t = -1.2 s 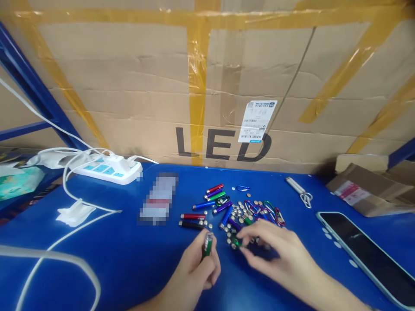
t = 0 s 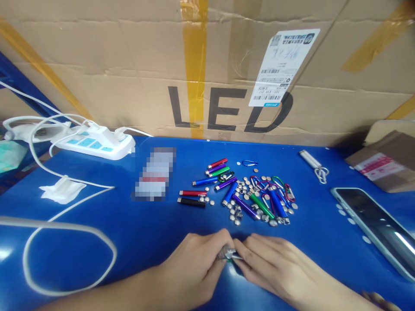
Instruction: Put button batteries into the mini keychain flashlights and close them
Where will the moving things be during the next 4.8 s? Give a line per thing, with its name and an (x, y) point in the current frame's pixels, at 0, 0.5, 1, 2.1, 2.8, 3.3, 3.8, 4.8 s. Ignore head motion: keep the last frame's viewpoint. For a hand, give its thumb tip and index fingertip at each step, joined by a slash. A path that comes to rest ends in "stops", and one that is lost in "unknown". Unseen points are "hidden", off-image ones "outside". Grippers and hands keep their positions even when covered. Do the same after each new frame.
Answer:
green mini flashlight: (224, 253) (224, 240) (222, 237) (315, 167) (297, 153) stops
green carabiner clip: (235, 258) (247, 230) (240, 231) hidden hidden (311, 169) stops
left hand: (224, 251)/(221, 263) (228, 246)/(226, 256) (228, 240)/(230, 247) (222, 243)/(234, 239) (223, 241)/(230, 240) unknown
right hand: (242, 263)/(232, 250) (258, 238)/(241, 229) (250, 246)/(232, 227) (311, 165)/(301, 161) (298, 172)/(291, 170) unknown

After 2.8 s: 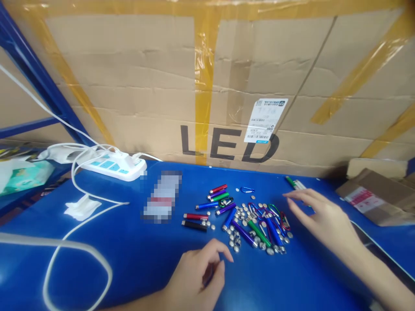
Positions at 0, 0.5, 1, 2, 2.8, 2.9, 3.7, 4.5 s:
black mini flashlight: (195, 225) hidden hidden (199, 226) (202, 219) (205, 230) (196, 255) (197, 263)
silver button battery: hidden hidden hidden hidden hidden hidden (210, 232) (210, 245)

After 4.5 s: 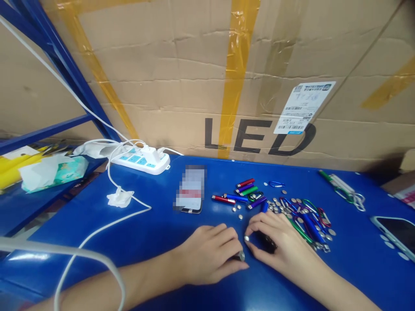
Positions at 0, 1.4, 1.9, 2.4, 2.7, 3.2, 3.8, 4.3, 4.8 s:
black mini flashlight: (238, 256) (236, 254) (233, 250) (233, 246) (234, 245) (230, 231) (227, 239) (226, 243) (230, 251)
silver button battery: (246, 238) (244, 254) hidden hidden hidden hidden hidden hidden hidden
silver button battery: hidden hidden hidden hidden hidden hidden (247, 230) (247, 242) (250, 250)
left hand: (248, 265)/(236, 257) (244, 256)/(236, 254) (239, 247)/(235, 252) (240, 244)/(235, 250) (244, 251)/(236, 252) (230, 230)/(233, 236) (236, 244)/(235, 246) (238, 247)/(237, 245) (242, 259)/(238, 255)
right hand: (251, 239)/(248, 238) (264, 274)/(244, 267) (252, 267)/(241, 258) (258, 261)/(255, 253) (249, 264)/(242, 254) (247, 237)/(242, 215) (253, 231)/(245, 229) (251, 240)/(247, 241) (262, 253)/(252, 247)

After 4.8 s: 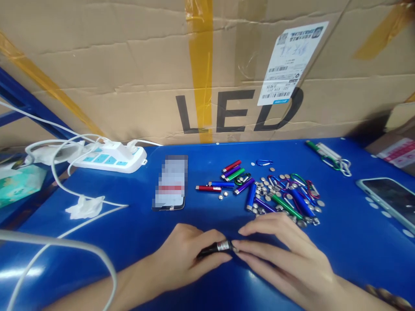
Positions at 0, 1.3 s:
black mini flashlight: (215, 248) (219, 256)
left hand: (228, 256)/(225, 250) (232, 272)/(225, 259)
right hand: (249, 249)/(236, 244) (243, 264)/(234, 261)

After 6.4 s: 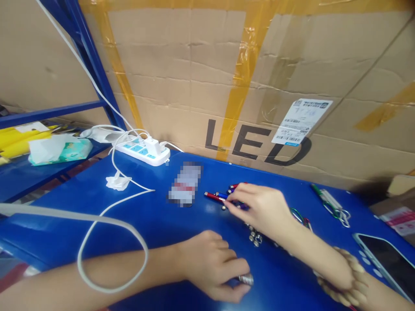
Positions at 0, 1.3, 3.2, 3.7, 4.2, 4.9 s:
black mini flashlight: (243, 279) (246, 262) hidden hidden (269, 239) (269, 248)
silver button battery: (224, 204) (262, 266) hidden hidden hidden hidden
left hand: (245, 278)/(236, 270) (254, 270)/(245, 261) unknown
right hand: (227, 199)/(230, 199) (281, 276)/(267, 272) unknown

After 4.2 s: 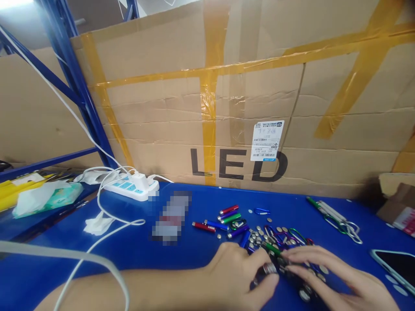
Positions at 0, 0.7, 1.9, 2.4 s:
black mini flashlight: (265, 272) (264, 284) (270, 269) (278, 277)
silver flashlight end cap: hidden hidden (284, 259) (291, 272)
left hand: (274, 277)/(267, 272) (272, 284)/(265, 293) (280, 277)/(271, 275) (285, 286)/(277, 279)

